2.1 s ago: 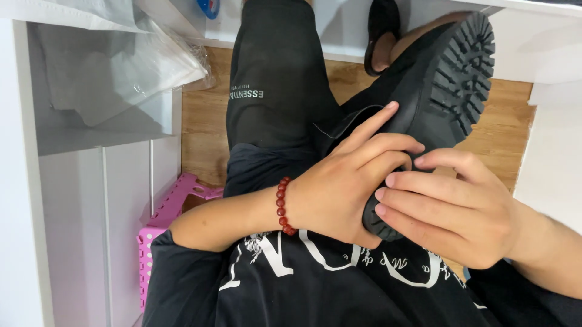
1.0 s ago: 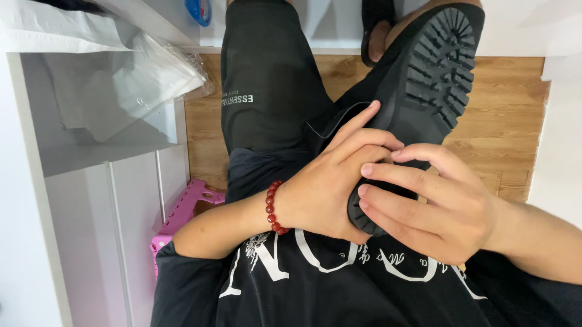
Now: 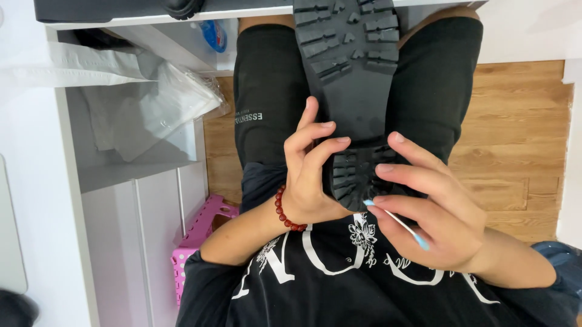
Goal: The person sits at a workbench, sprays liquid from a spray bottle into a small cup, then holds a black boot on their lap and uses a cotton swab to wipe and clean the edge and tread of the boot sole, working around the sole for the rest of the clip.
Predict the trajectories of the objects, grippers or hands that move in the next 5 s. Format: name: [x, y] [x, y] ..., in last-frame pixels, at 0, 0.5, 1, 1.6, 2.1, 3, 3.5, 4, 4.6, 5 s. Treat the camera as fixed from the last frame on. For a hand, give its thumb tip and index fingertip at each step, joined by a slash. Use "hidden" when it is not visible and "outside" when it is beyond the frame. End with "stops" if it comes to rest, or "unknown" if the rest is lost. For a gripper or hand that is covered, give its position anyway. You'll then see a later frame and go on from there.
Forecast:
black lug-sole boot: [353, 95] [342, 98] [334, 98] [328, 97] [329, 97] [356, 100] [352, 100] [344, 98] stops
blue-tipped cotton swab: [397, 223] [377, 217] [378, 203] [384, 193] [377, 211] [401, 203] [378, 202] [379, 219] [383, 209] [382, 206]
left hand: [383, 194]/[344, 139] [371, 175]/[345, 144] [373, 173]/[342, 141] [372, 167]/[341, 146] [373, 170]/[337, 144] [378, 186]/[355, 147] [379, 193]/[354, 144] [373, 184]/[350, 145] [373, 181]/[345, 144] [372, 178]/[347, 144]
right hand: [373, 197]/[385, 191] [365, 197]/[363, 190] [364, 187]/[364, 183] [367, 175]/[371, 172] [368, 190]/[366, 186] [382, 202]/[379, 187] [372, 205]/[377, 196] [359, 195]/[365, 191] [359, 194]/[362, 187] [361, 194]/[364, 186]

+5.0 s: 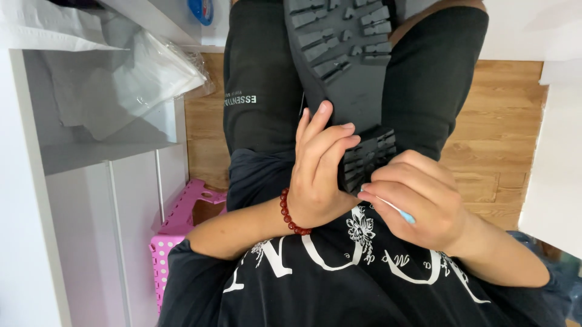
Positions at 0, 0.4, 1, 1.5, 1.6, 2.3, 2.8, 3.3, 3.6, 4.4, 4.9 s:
black lug-sole boot: [349, 87] [339, 89] [345, 87] [365, 83] [365, 81] [351, 79] [341, 86] [354, 92] [350, 91] [337, 88] [336, 84]
blue-tipped cotton swab: [388, 204] [444, 186] [393, 204] [405, 192] [405, 196] [391, 196] [455, 204] [400, 216] [385, 217] [386, 209] [384, 204]
left hand: [376, 174]/[355, 138] [375, 168]/[342, 138] [380, 176]/[348, 137] [394, 186]/[369, 123] [396, 185]/[369, 123] [390, 174]/[356, 120] [373, 176]/[336, 123] [384, 187]/[342, 140] [379, 182]/[343, 141] [365, 157]/[340, 142] [374, 166]/[337, 136]
right hand: [366, 191]/[371, 183] [404, 178]/[409, 173] [363, 195]/[368, 186] [378, 185]/[378, 180] [376, 185]/[377, 180] [373, 181]/[371, 174] [403, 187]/[413, 181] [369, 204]/[380, 197] [363, 203]/[370, 196] [362, 196]/[370, 189] [357, 191]/[365, 183]

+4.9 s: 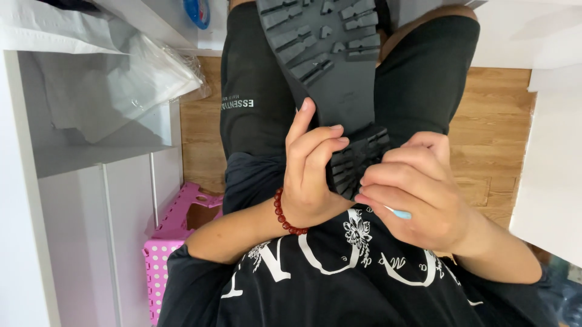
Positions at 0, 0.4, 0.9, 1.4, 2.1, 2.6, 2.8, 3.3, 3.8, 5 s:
black lug-sole boot: [338, 89] [338, 84] [336, 81] [343, 84] [332, 83] [340, 88] [339, 87] [335, 88] [338, 84] [360, 78]
blue-tipped cotton swab: [386, 207] [393, 203] [425, 195] [394, 202] [384, 195] [405, 192] [390, 202] [390, 193] [409, 207] [408, 188]
left hand: [375, 170]/[340, 140] [385, 173]/[341, 134] [378, 174]/[333, 126] [386, 183]/[342, 130] [377, 169]/[337, 129] [380, 172]/[345, 137] [385, 177]/[341, 137] [379, 168]/[341, 141] [385, 181]/[335, 133] [398, 174]/[361, 120]
right hand: [358, 194]/[367, 187] [362, 189]/[371, 184] [381, 185]/[399, 174] [369, 199]/[372, 189] [367, 183]/[369, 178] [377, 179]/[383, 176] [370, 187]/[376, 184] [370, 176]/[377, 174] [378, 188]/[389, 184] [375, 186]/[381, 180]

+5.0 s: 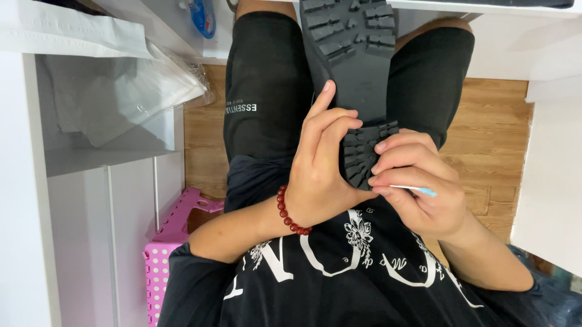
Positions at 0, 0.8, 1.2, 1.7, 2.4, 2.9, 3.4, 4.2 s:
black lug-sole boot: [356, 82] [350, 76] [345, 73] [349, 73] [342, 73] [335, 76] [340, 81] [343, 82]
blue-tipped cotton swab: [404, 188] [402, 185] [382, 196] [387, 201] [385, 205] [422, 207] [398, 205] [378, 182]
left hand: [394, 175]/[358, 121] [387, 172]/[351, 119] [383, 162]/[348, 116] [381, 158]/[348, 113] [375, 160]/[341, 116] [373, 174]/[321, 122] [374, 161]/[336, 131] [385, 172]/[347, 127]
right hand: [372, 186]/[377, 180] [373, 181]/[380, 175] [364, 175]/[369, 174] [362, 186]/[370, 182] [357, 188]/[363, 184] [385, 189]/[398, 181] [370, 190]/[374, 183] [380, 192]/[389, 183]

